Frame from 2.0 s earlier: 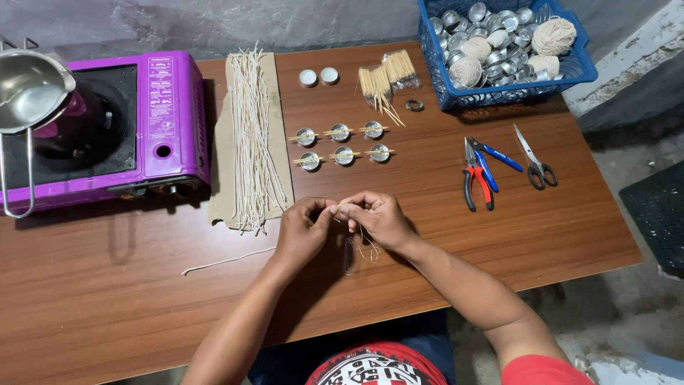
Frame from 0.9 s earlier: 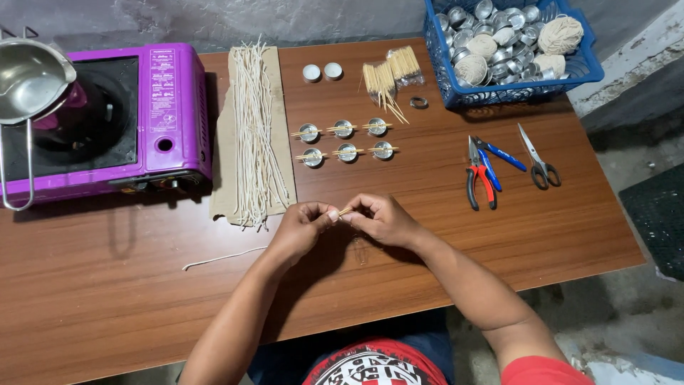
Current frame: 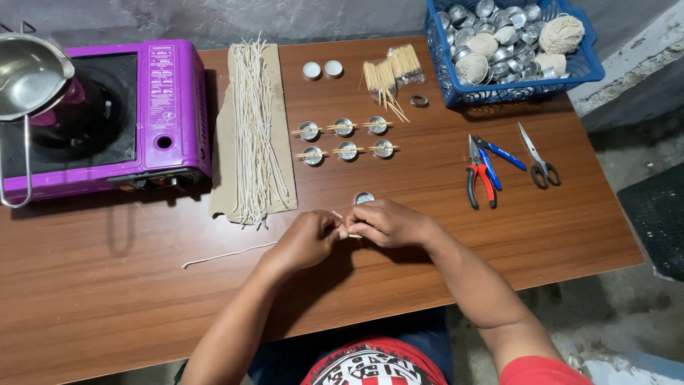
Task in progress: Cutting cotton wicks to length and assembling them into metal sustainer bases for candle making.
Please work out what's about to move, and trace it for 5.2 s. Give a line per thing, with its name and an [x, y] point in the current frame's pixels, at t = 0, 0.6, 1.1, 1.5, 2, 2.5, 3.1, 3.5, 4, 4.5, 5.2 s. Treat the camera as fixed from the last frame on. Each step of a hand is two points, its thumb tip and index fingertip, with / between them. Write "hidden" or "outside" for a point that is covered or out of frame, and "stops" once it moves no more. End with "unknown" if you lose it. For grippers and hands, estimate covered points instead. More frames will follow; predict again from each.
pair of wooden toothpicks: [347, 234] [341, 209] [338, 205] [337, 203] [338, 205] [338, 207] [345, 228] [341, 214] [337, 204] [338, 206] [344, 232]
left hand: [345, 235]/[342, 237] [337, 208]/[334, 209] [336, 203]/[340, 203] [335, 203]/[340, 205] [338, 204]/[342, 209] [338, 206]/[342, 211] [341, 227]/[339, 230] [338, 218]/[334, 213] [333, 205]/[337, 205] [336, 206]/[340, 209] [336, 235]/[336, 235]
right hand: [348, 230]/[355, 227] [349, 208]/[346, 207] [343, 208]/[337, 204] [344, 211]/[339, 206] [347, 208]/[345, 205] [345, 211]/[343, 207] [347, 221]/[347, 220] [346, 214]/[346, 212] [344, 210]/[339, 208] [345, 212]/[342, 208] [342, 229]/[344, 229]

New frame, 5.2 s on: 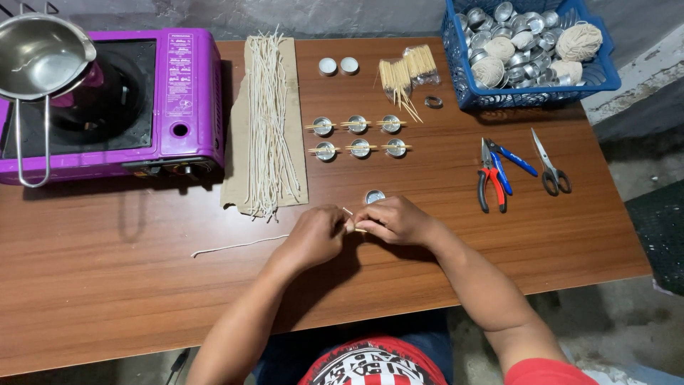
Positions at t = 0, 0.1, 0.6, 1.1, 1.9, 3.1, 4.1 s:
pair of wooden toothpicks: [354, 229] [354, 224] [350, 208] [350, 202] [348, 200] [352, 205] [351, 206]
left hand: [345, 231]/[344, 231] [344, 231]/[345, 225] [346, 209]/[345, 207] [345, 201]/[349, 203] [348, 203]/[350, 207] stops
right hand: [353, 225]/[355, 226] [355, 220]/[360, 220] [357, 209]/[354, 206] [355, 209]/[352, 206] [354, 208]/[352, 204] [361, 197]/[357, 198] [357, 201]/[355, 201]

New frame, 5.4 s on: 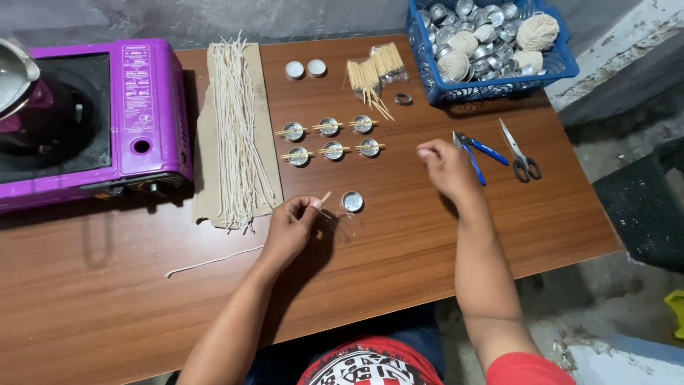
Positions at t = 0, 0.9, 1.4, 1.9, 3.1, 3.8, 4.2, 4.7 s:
pair of wooden toothpicks: [320, 202] [322, 202] [321, 201] [327, 189] stops
blue-handled wire cutters: [473, 151] [471, 149] [472, 144] [477, 146] [361, 202] [347, 220] [346, 217] [343, 216]
left hand: [316, 203]/[320, 204] [321, 205]/[323, 208] [321, 205]/[324, 208] [327, 190]/[330, 193] [317, 191]/[320, 193] stops
right hand: [422, 152]/[419, 147] [471, 156]/[476, 154] [468, 154]/[473, 154] [466, 152]/[472, 154] [366, 188]/[379, 215] [348, 207]/[362, 233] [346, 203]/[362, 228] [343, 201]/[359, 228]

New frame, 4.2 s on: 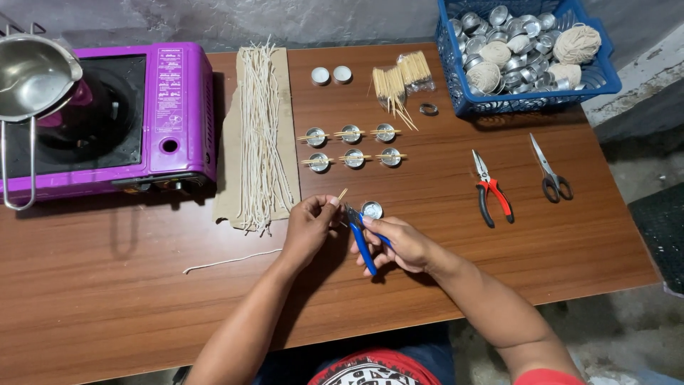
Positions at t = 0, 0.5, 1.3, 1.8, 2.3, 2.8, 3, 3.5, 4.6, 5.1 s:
pair of wooden toothpicks: [338, 199] [341, 199] [340, 198] [341, 199] [335, 196] [324, 193] [324, 193] [322, 191] [324, 194] [332, 200]
blue-handled wire cutters: [363, 233] [361, 231] [359, 230] [358, 230] [359, 235] [460, 157] [505, 149] [499, 151] [500, 158] [500, 158]
thin tangled wire: hidden hidden hidden hidden [354, 212] [354, 223] [354, 223] [354, 223] [392, 204] [465, 176]
left hand: [336, 200]/[339, 202] [337, 200]/[340, 202] [336, 200]/[339, 202] [337, 200]/[339, 202] [332, 199]/[335, 200] [321, 196]/[325, 198] [323, 195]/[325, 197] [320, 194]/[323, 197] [318, 199]/[325, 200] [325, 201]/[329, 203]
right hand: [364, 216]/[378, 243] [361, 214]/[375, 242] [357, 216]/[372, 244] [357, 220]/[373, 248] [357, 221]/[375, 248] [455, 168]/[467, 161] [495, 157]/[520, 146] [488, 162]/[513, 150] [389, 194]/[394, 196] [460, 168]/[472, 162]

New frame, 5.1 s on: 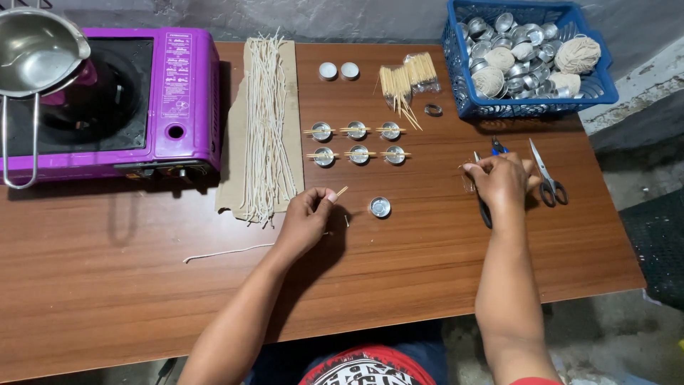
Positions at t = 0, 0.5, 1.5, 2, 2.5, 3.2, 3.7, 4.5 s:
pair of wooden toothpicks: [337, 195] [349, 208] [355, 206] [355, 207] [356, 207] stops
left hand: [330, 195]/[334, 198] [343, 208]/[346, 209] [350, 210]/[351, 206] [350, 213]/[350, 208] [350, 214]/[350, 208] [353, 210]/[349, 207] [353, 209]/[348, 206] [352, 209]/[350, 198]
right hand: [463, 169]/[474, 164] [361, 213]/[358, 207] [365, 208]/[362, 206] [367, 209]/[361, 208] [366, 209]/[362, 207] [367, 205]/[363, 204] [367, 209]/[362, 206] [371, 204]/[366, 200]

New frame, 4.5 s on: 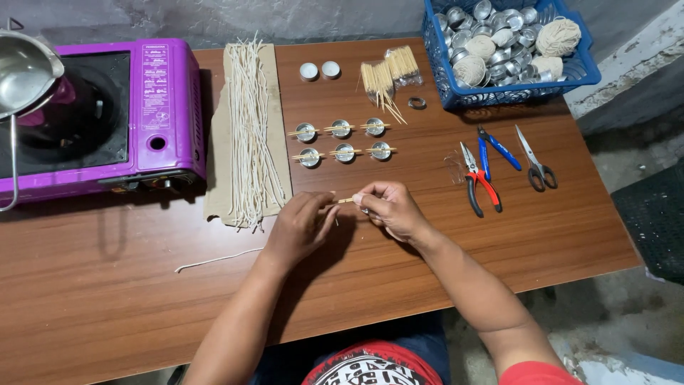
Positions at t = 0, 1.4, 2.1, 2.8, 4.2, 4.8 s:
pair of wooden toothpicks: [345, 201] [347, 204] [360, 198] [362, 196] [357, 199] [353, 203]
short cotton wick piece: [337, 221] [337, 221] [335, 220] [333, 219] [337, 200] [336, 202]
left hand: [338, 207]/[334, 197] [330, 207]/[332, 200] [336, 225]/[334, 223] [332, 222]/[333, 216] [334, 204]/[331, 190] [333, 205]/[328, 195]

